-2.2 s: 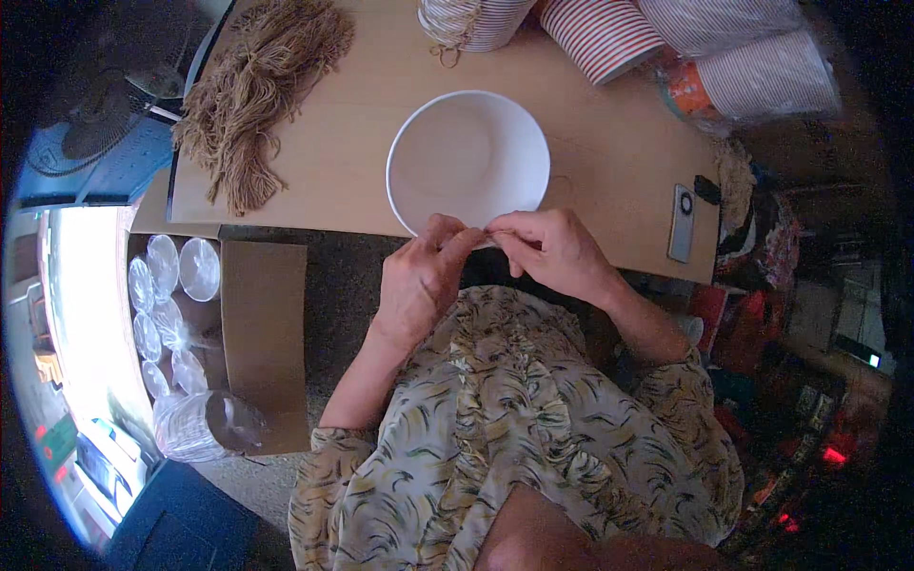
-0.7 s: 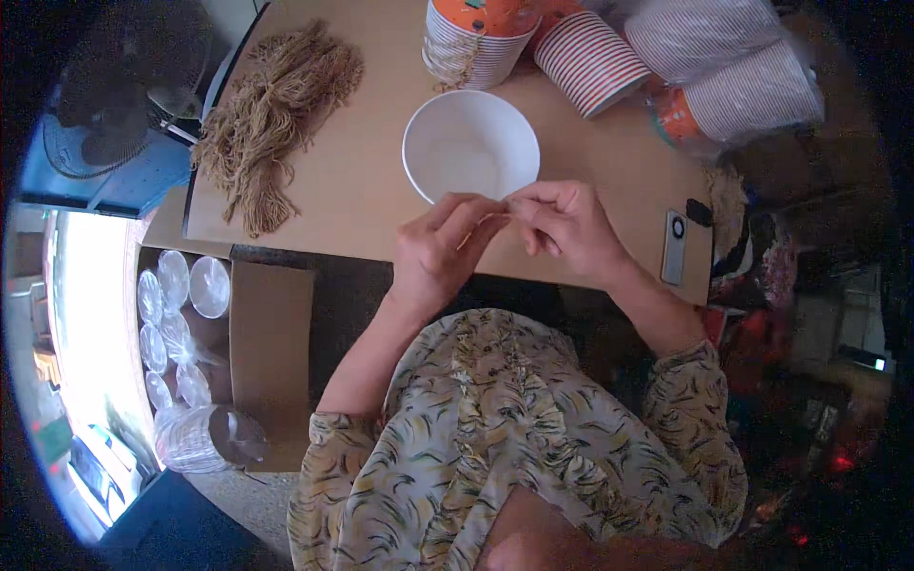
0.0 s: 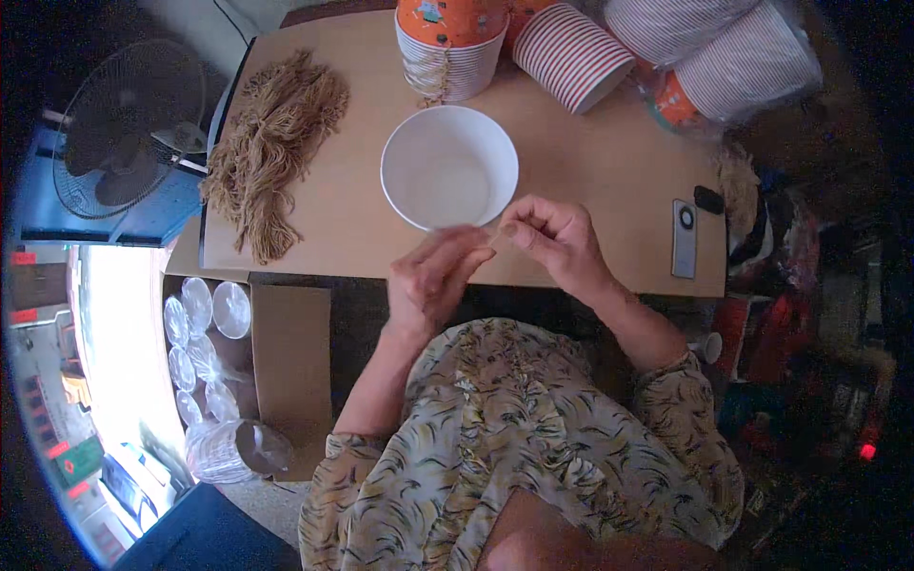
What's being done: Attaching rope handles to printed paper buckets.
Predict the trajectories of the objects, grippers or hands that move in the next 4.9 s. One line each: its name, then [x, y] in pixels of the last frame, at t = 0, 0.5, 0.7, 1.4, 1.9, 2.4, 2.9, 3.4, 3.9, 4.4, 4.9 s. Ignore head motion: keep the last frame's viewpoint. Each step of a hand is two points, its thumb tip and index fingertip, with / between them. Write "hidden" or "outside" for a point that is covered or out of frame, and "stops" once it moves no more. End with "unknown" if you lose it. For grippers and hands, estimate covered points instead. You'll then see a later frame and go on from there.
paper bucket with white interior: [448, 168] [452, 199] [461, 208] [462, 211] [462, 213] [466, 213] [475, 199] [454, 169] [457, 141] stops
short jute twine strand: [497, 233] [490, 240] [488, 252] [488, 263] [488, 261] [488, 264] [482, 253] [488, 226] [477, 210] [486, 204] [491, 209]
left hand: [481, 249]/[473, 234] [456, 279]/[464, 263] [461, 287]/[470, 270] [461, 288]/[471, 273] [462, 290]/[469, 274] [462, 290]/[472, 273] [465, 281]/[485, 263] [467, 235]/[477, 224] [454, 219]/[463, 201] [443, 296]/[460, 269] [460, 241]/[476, 213]
right hand: [509, 228]/[504, 229] [495, 234]/[496, 240] [492, 245]/[498, 253] [490, 250]/[498, 258] [490, 253]/[498, 261] [491, 254]/[500, 263] [491, 247]/[504, 260] [498, 240]/[501, 241] [488, 214]/[486, 222] [488, 223]/[488, 228] [502, 240]/[507, 244]

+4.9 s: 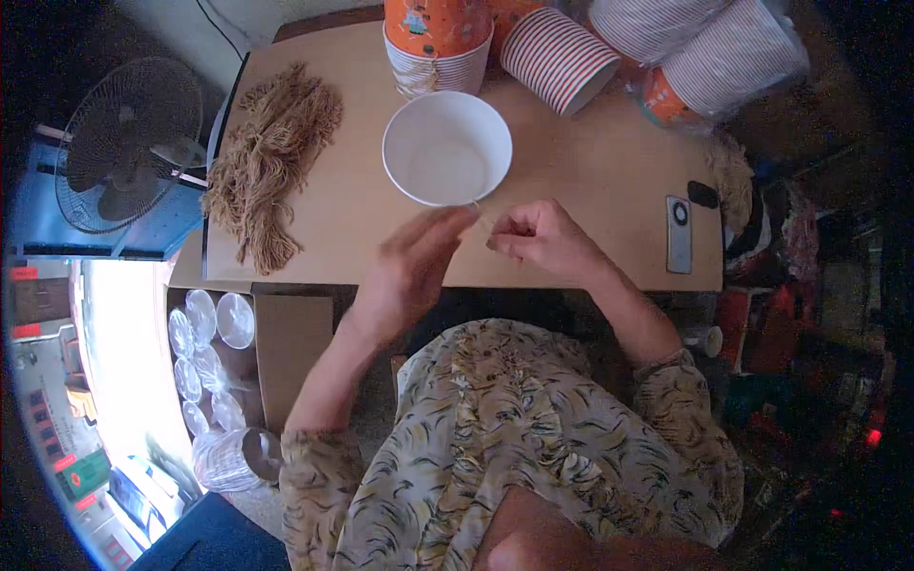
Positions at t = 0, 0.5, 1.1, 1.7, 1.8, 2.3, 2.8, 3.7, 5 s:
paper bucket with white interior: [447, 148] [459, 163] [471, 160] stops
short jute twine strand: [483, 214] [514, 208] [521, 209] [523, 209] [518, 211] [510, 215] [503, 208] stops
left hand: [452, 247]/[467, 219] [503, 217]/[504, 220] [510, 213]/[512, 222] [504, 214]/[510, 217] [501, 216]/[506, 217] [491, 219]/[495, 216] [489, 219]/[491, 206] [480, 203]/[478, 204] [492, 216]/[489, 210]
right hand: [495, 244]/[500, 248] [534, 207]/[528, 219] [537, 214]/[537, 205] [544, 202]/[542, 208] [543, 203]/[541, 210] [530, 200]/[526, 212] [512, 200]/[508, 212] [502, 221]/[506, 210] [506, 206]/[509, 213]

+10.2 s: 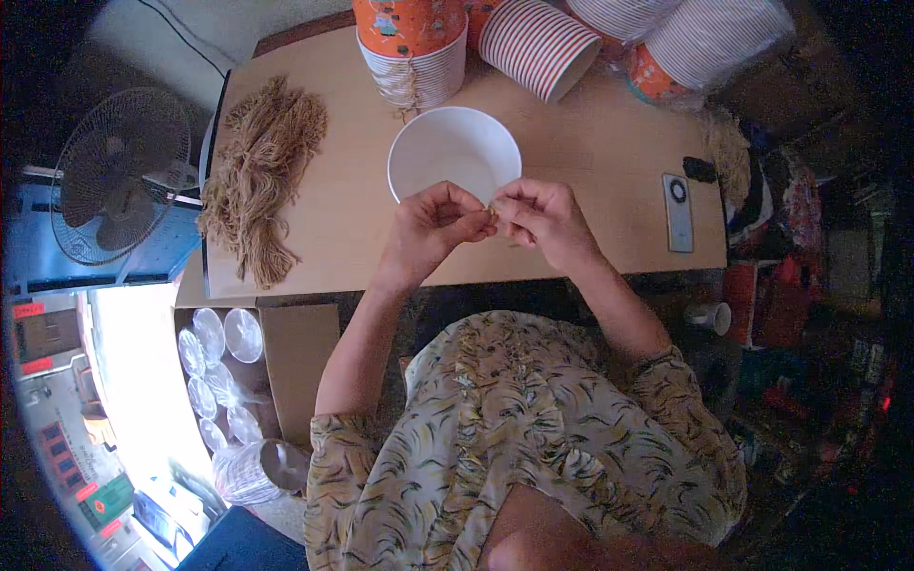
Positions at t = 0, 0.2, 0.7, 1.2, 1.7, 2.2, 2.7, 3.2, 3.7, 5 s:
paper bucket with white interior: [454, 166] [454, 166] [454, 166] [454, 166] [454, 166] [454, 166] [454, 166] [454, 166] [406, 160] [421, 138]
short jute twine strand: [491, 211] [490, 211] [495, 210] [491, 211] [493, 207] [501, 206] [503, 201] [505, 216] [528, 172] [500, 217]
left hand: [483, 215]/[479, 214] [483, 216]/[479, 214] [483, 216]/[483, 205] [483, 217]/[484, 209] [484, 215]/[487, 203] [486, 215]/[488, 210] [490, 215]/[492, 205] [479, 220]/[479, 212] [477, 200]/[471, 190] [498, 235]/[493, 227]
right hand: [498, 205]/[494, 210] [496, 206]/[493, 209] [504, 200]/[500, 205] [499, 208]/[496, 210] [505, 198]/[499, 203] [514, 191]/[508, 194] [509, 194]/[504, 191] [531, 218]/[534, 221] [594, 165]/[577, 154] [510, 223]/[507, 214]

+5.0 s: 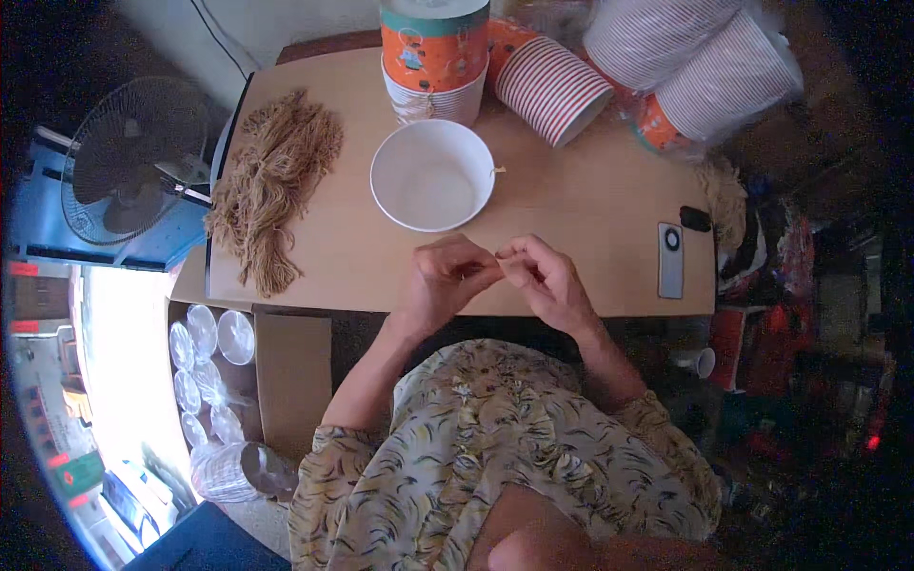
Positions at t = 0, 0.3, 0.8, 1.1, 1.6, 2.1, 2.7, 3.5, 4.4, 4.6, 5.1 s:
paper bucket with white interior: [433, 176] [433, 176] [431, 177] [450, 188] [444, 198] [460, 234] [463, 234] [466, 225] [449, 212] [456, 209] [472, 211]
short jute twine strand: [498, 258] [500, 261] [548, 180] [425, 163] [472, 225] [465, 251] [453, 225] [454, 219] [435, 215] [456, 236] [480, 254]
left hand: [495, 275]/[491, 267] [482, 265]/[481, 262] [392, 231]/[392, 213] [422, 242]/[427, 220] [421, 266]/[426, 253] [435, 298]/[445, 288] [440, 302]/[448, 288] [446, 296]/[464, 281] [450, 275]/[469, 262] [460, 270]/[464, 261] [465, 263]/[463, 266]
right hand: [507, 265]/[505, 256] [506, 268]/[507, 262] [557, 137]/[557, 131] [432, 168]/[435, 157] [480, 229]/[486, 231] [480, 275]/[489, 272] [484, 276]/[491, 273] [480, 278]/[484, 274] [480, 273]/[473, 279] [515, 263]/[512, 257] [505, 240]/[500, 235]

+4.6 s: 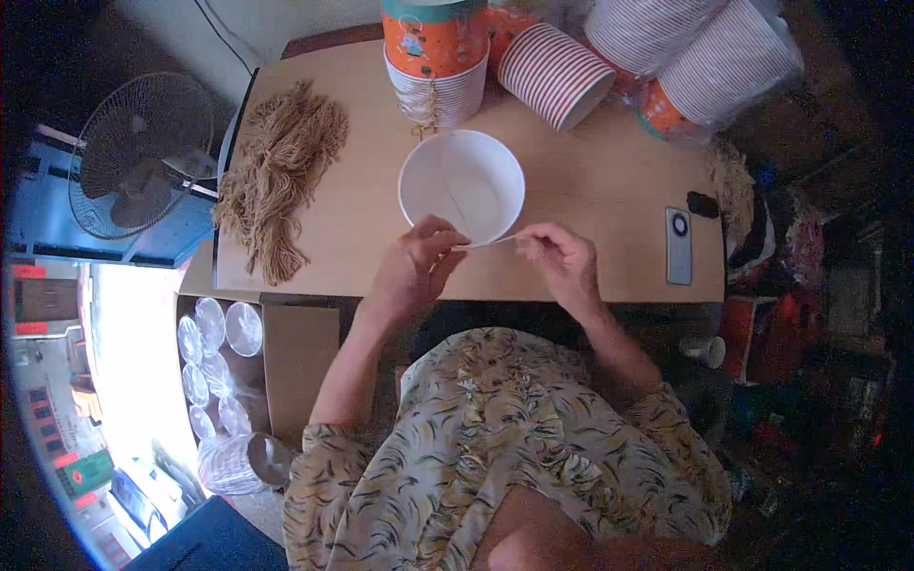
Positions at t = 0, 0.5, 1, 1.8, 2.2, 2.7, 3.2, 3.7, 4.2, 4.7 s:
paper bucket with white interior: [461, 188] [477, 191] [497, 180] [482, 187] [480, 191] [480, 191] [485, 195] stops
short jute twine strand: [461, 217] [486, 234] [483, 218] [488, 214] [489, 222] [481, 223] [478, 216] [473, 220] stops
left hand: [465, 251]/[470, 242] [471, 243]/[469, 246] [482, 219]/[485, 224] [474, 223]/[484, 233] [469, 222]/[474, 230] [462, 228]/[471, 231] [466, 229]/[469, 225] [463, 235]/[464, 233] [467, 235]/[464, 226] [463, 234]/[461, 235]
right hand: [522, 244]/[518, 238] [511, 221]/[506, 215] [497, 230]/[496, 221] [503, 208]/[504, 212] [503, 214]/[503, 217] [497, 215]/[495, 216] [482, 209]/[482, 216] [479, 212]/[479, 218] [474, 218]/[481, 231] [485, 216]/[486, 219]

